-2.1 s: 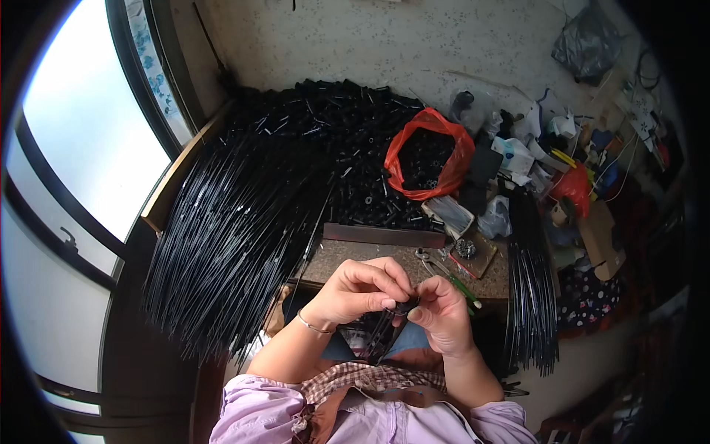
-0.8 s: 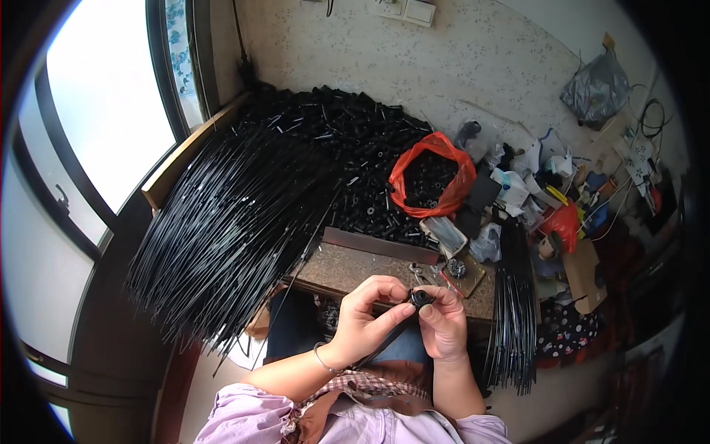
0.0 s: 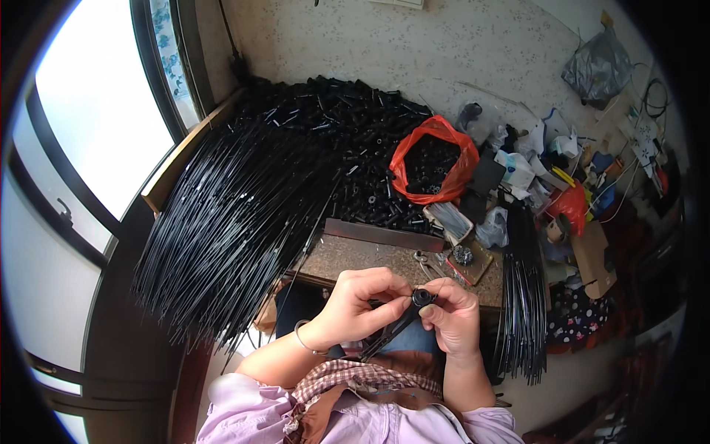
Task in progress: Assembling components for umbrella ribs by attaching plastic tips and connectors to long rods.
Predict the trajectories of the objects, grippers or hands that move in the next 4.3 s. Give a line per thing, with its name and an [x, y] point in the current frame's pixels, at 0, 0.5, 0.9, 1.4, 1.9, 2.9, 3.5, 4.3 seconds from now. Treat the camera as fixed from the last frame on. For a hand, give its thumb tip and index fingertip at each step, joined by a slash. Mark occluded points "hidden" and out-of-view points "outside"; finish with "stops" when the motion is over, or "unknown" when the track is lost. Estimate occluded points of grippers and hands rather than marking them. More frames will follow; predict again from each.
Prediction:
black umbrella rib assembly with hub: [410, 311] [392, 313] [385, 324] [392, 310] [389, 317] [353, 278] [359, 272] [362, 276]
green-handled pincers: [435, 272] [435, 272] [435, 272] [435, 272] [429, 287] [389, 333] [398, 311] [397, 323]
left hand: [405, 305]/[407, 295] [399, 310]/[402, 291] [362, 318]/[404, 316] [399, 308]/[400, 302] [414, 321]/[416, 308] [369, 265]/[388, 267] [403, 299]/[388, 259] [407, 309]/[393, 269]
right hand: [419, 312]/[423, 296] [398, 308]/[410, 299] [387, 334]/[407, 274] [404, 312]/[411, 306] [433, 318]/[431, 307] [403, 362]/[383, 358] [403, 342]/[412, 300] [396, 356]/[385, 354]

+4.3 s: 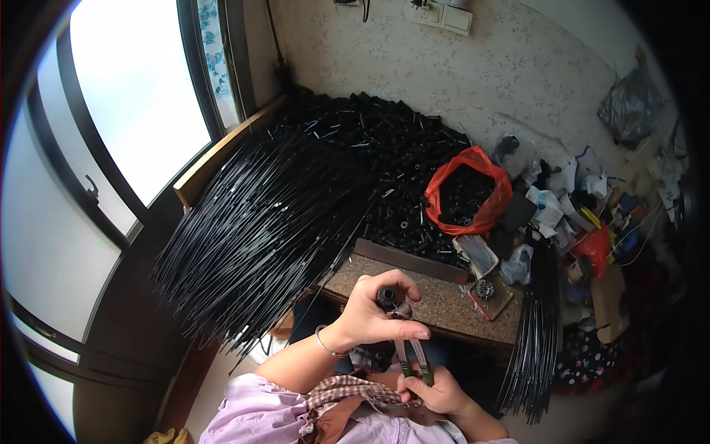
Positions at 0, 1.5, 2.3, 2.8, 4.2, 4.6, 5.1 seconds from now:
black umbrella rib assembly with hub: [386, 302] [401, 311] [417, 334] [371, 302] [382, 309] [382, 303] [363, 308]
green-handled pincers: [412, 350] [488, 267] [498, 305] [429, 341] [419, 346] [441, 300] [432, 301]
left hand: [425, 339]/[417, 298] [430, 316]/[426, 302] [451, 355]/[448, 305] [402, 333]/[409, 278] [422, 321]/[411, 296] [416, 300]/[420, 283] [392, 328]/[392, 286]
right hand: [405, 381]/[395, 376] [487, 289]/[495, 282] [435, 341]/[448, 328] [428, 374]/[421, 372] [414, 372]/[417, 342] [439, 326]/[448, 318] [433, 318]/[449, 307]

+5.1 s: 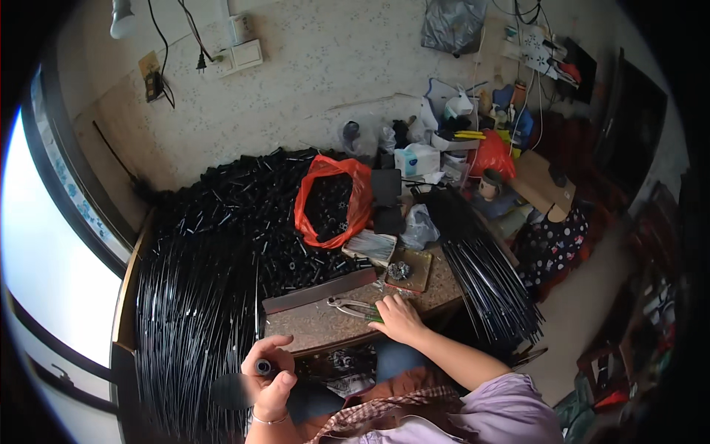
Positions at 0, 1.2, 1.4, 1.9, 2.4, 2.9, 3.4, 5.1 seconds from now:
black umbrella rib assembly with hub: [264, 369] [474, 254] [463, 252] hidden hidden hidden hidden hidden
bundle of black umbrella ribs: hidden hidden hidden [172, 332] [139, 268] [227, 210] [290, 251] [333, 331]
left hand: [291, 374]/[284, 336] [179, 337]/[172, 330] [178, 336]/[176, 335] [178, 329]/[173, 332] [146, 270]/[145, 286] [238, 204]/[238, 210] [299, 251]/[298, 242] [348, 362]/[353, 352]
right hand: [373, 324]/[382, 306] [481, 270]/[489, 247] [460, 277]/[470, 251] [380, 320]/[371, 304] [401, 308]/[394, 296] [398, 307]/[392, 295] [330, 341]/[331, 304] [325, 278]/[319, 285]

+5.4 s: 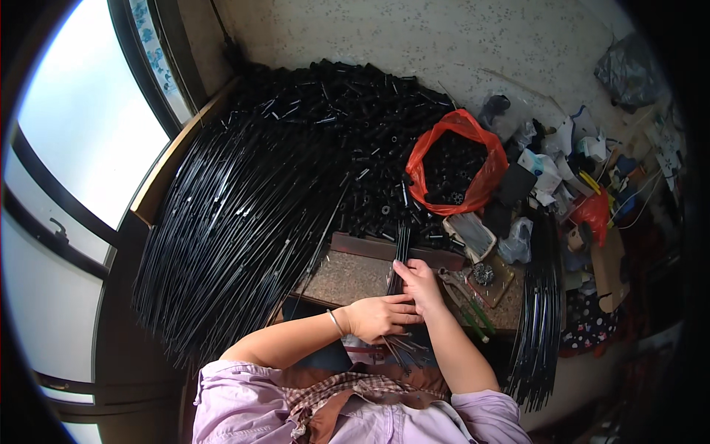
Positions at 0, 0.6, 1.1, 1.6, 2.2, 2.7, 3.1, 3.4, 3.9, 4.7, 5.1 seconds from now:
bundle of black umbrella ribs: [396, 289] [400, 284] [395, 296] [404, 287] [404, 280] [403, 290] [402, 292] [399, 291] [401, 291] [390, 299] [387, 301]
thin metal wire: hidden hidden hidden hidden [464, 247] [451, 307] [442, 315] [438, 317] [413, 314] [412, 339] hidden
left hand: [389, 338]/[404, 331] [396, 340]/[413, 328] [402, 331]/[408, 319] [430, 348]/[443, 336] [430, 311]/[434, 301] [437, 322]/[443, 310] [436, 341]/[446, 319] [432, 341]/[446, 317] [433, 337]/[433, 323] [382, 355]/[396, 304] [377, 339]/[394, 301]
right hand: [397, 264]/[400, 262] [423, 261]/[416, 254] [416, 342]/[408, 321] [469, 230]/[474, 228] [470, 249]/[471, 243] [461, 325]/[459, 312] [453, 324]/[451, 317] [444, 329]/[444, 320] [426, 328]/[419, 310] [468, 240]/[469, 237] [439, 240]/[437, 235]

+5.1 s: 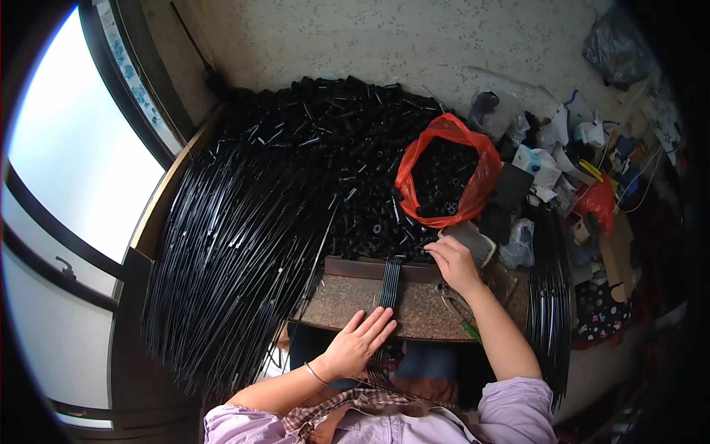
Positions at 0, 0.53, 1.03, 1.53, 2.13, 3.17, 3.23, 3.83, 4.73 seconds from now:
bundle of black umbrella ribs: [386, 320] [383, 330] [385, 325] [389, 324] [390, 319] [389, 332] [388, 332] [390, 335] [392, 321]
thin metal wire: [423, 251] [405, 263] [399, 260] [418, 266] [409, 255] [407, 266] [406, 266] [420, 264] [391, 261]
left hand: [379, 358]/[394, 320] [380, 363]/[394, 318] [385, 366]/[397, 319] [379, 364]/[398, 320] [373, 355]/[399, 319] [381, 369]/[398, 328] [382, 370]/[398, 328] [380, 368]/[398, 327] [386, 375]/[400, 326]
right hand: [436, 253]/[433, 249] [418, 265]/[414, 263] [407, 264]/[406, 260] [434, 272]/[428, 268] [418, 250]/[421, 247] [423, 267]/[417, 264] [421, 267]/[416, 264] [439, 264]/[436, 257] [404, 258]/[401, 256]

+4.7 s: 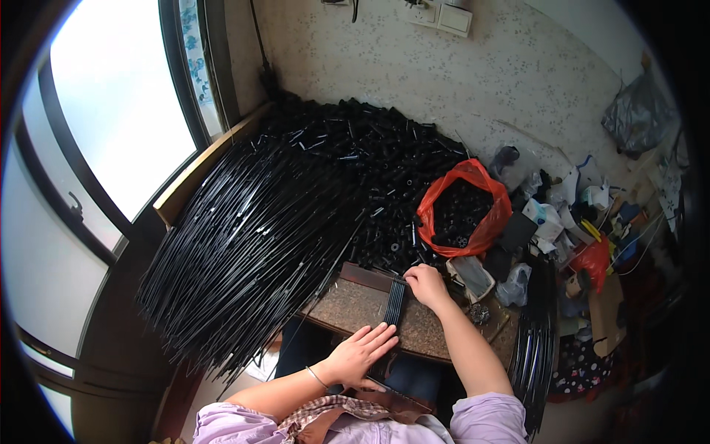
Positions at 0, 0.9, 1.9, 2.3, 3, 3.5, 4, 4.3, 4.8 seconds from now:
bundle of black umbrella ribs: [389, 331] [475, 429] [438, 336] [390, 372] [389, 370] [378, 380] [385, 387] [373, 393] [365, 404]
thin metal wire: [397, 277] hidden hidden hidden [413, 338] [401, 335] [411, 345] [390, 341] [387, 347]
black plastic umbrella runner: hidden hidden hidden hidden hidden [400, 246] [387, 289] [375, 310] [346, 334]
left hand: [374, 382]/[397, 336] [400, 394]/[414, 376] [424, 373]/[432, 318] [367, 396]/[422, 383] [402, 233]/[402, 229] [397, 261]/[398, 253] [381, 295]/[389, 277] [367, 310]/[371, 302] [368, 344]/[375, 335]
right hand: [409, 277]/[407, 275] outside [436, 333]/[422, 323] [400, 340]/[389, 334] [407, 336]/[398, 334] [399, 337]/[395, 334] [411, 347]/[406, 344] [398, 347]/[393, 342] [387, 353]/[396, 344]

